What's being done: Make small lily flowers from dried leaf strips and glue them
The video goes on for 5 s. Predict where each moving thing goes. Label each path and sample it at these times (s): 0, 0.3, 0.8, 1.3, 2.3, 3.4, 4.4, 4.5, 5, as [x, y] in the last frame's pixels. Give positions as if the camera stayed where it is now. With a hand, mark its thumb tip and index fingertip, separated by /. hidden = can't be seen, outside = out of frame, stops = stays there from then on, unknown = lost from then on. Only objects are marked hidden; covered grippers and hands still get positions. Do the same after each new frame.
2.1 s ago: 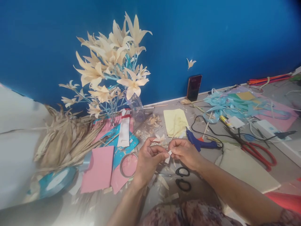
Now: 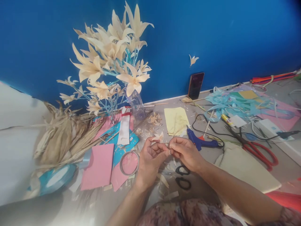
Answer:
small dried-leaf lily flower: [159, 137] [156, 136] [154, 137] [155, 138] [162, 143] [158, 139] [164, 145] [163, 144] [160, 140]
left hand: [170, 151]/[159, 142] [166, 149]/[156, 141] [165, 148]/[153, 142] [163, 147]/[153, 142] [163, 151]/[159, 146] [166, 150]/[156, 143] [165, 152]/[161, 147] [166, 151]/[160, 147] [167, 151]/[157, 144]
right hand: [170, 144]/[171, 151] [168, 148]/[166, 145] [171, 147]/[169, 150] [172, 147]/[173, 154] [171, 148]/[170, 152] [172, 149]/[173, 154] stops

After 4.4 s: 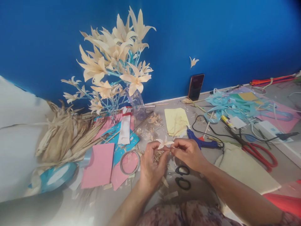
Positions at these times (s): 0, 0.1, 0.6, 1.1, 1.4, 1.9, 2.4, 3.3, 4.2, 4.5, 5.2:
small dried-leaf lily flower: [165, 144] [163, 143] [160, 140] [156, 140] [155, 141] [160, 144] [158, 142] [160, 144] stops
left hand: [165, 151]/[161, 147] [166, 151]/[160, 146] [167, 151]/[157, 143] [166, 149]/[156, 145] [166, 147]/[156, 143] [166, 150]/[158, 147] [167, 148]/[157, 144] [168, 149]/[157, 146] [166, 149]/[156, 145] [166, 150]/[159, 148] [168, 150]/[158, 146]

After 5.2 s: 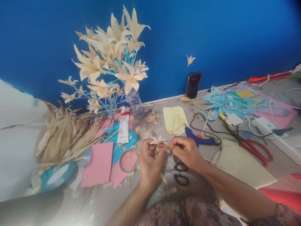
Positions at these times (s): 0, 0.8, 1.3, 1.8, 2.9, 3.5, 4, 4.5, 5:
small dried-leaf lily flower: [158, 141] [155, 138] [155, 137] [154, 138] [151, 137] [154, 139] [153, 141] [152, 142] [153, 144]
thin wooden stick: [208, 161] [208, 161] [207, 161] [206, 161] [177, 147] hidden hidden hidden hidden
left hand: [165, 147]/[156, 144] [166, 147]/[153, 142] [164, 146]/[156, 141] [163, 144]/[152, 141] [161, 144]/[152, 141] [163, 145]/[156, 143] [162, 145]/[155, 143] [160, 143]/[154, 144] [162, 145]/[156, 147]
right hand: [172, 146]/[174, 153] [173, 147]/[174, 153] [172, 149]/[172, 154] [166, 149]/[166, 150] [171, 138]/[169, 137] [166, 148]/[163, 142] [166, 149]/[161, 144] [165, 147]/[165, 147] [167, 143]/[168, 145]

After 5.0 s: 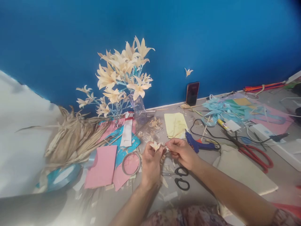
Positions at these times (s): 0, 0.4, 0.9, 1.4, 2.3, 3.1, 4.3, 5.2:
small dried-leaf lily flower: [156, 146] [151, 142] [155, 139] [160, 141] [165, 146] [172, 158] [171, 155] [164, 156]
left hand: [163, 147]/[158, 149] [161, 145]/[154, 146] [158, 145]/[154, 144] [167, 149]/[160, 146] [168, 149]/[167, 151] [173, 160]/[169, 162] [171, 156]/[171, 158] [168, 159]/[164, 161]
right hand: [168, 145]/[169, 147] [167, 143]/[167, 145] [172, 136]/[173, 140] [169, 142]/[169, 146] [169, 144]/[168, 147] [173, 146]/[168, 136] [173, 154]/[172, 151] [176, 139]/[173, 145]

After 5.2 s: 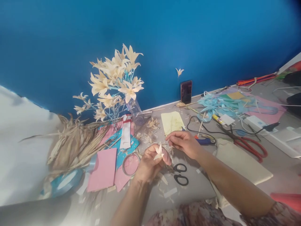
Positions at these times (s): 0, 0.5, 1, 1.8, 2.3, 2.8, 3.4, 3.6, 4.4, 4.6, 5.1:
small dried-leaf lily flower: [159, 154] [158, 148] [159, 145] [168, 148] [168, 146] [165, 145] [169, 143] [169, 143] [165, 145] [164, 144] [163, 146]
left hand: [162, 156]/[160, 158] [161, 152]/[160, 155] [160, 147]/[158, 148] [162, 152]/[166, 151] [162, 151]/[166, 150] [162, 149]/[165, 149] [162, 150]/[168, 147] [164, 150]/[167, 149] [163, 146]/[162, 147] [162, 146]/[160, 146] [165, 152]/[166, 153]
right hand: [170, 136]/[168, 142] [167, 147]/[162, 147] [166, 147]/[168, 145] [174, 151]/[165, 141] [172, 150]/[165, 139] [165, 152]/[161, 135] [171, 146]/[165, 136] [171, 145]/[165, 136] [168, 149]/[161, 136] [168, 148]/[161, 137] [168, 145]/[166, 146]

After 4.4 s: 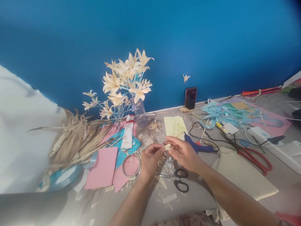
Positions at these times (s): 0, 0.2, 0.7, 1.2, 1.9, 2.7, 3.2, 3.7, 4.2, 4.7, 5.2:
left hand: [165, 149]/[164, 149] [164, 148]/[162, 149] [167, 155]/[168, 156] [166, 152]/[165, 152] [163, 148]/[162, 149] [163, 149]/[160, 149] [165, 151]/[163, 150] [165, 151]/[166, 145] [169, 152]/[167, 153] [167, 149]/[167, 154] [167, 150]/[165, 153]
right hand: [170, 152]/[164, 139] [170, 151]/[164, 140] [171, 148]/[168, 149] [170, 150]/[167, 154] [171, 148]/[165, 151] [166, 151]/[167, 150] [169, 150]/[168, 151] [170, 150]/[172, 154] [171, 151]/[170, 153] [169, 152]/[169, 155] [166, 153]/[170, 156]

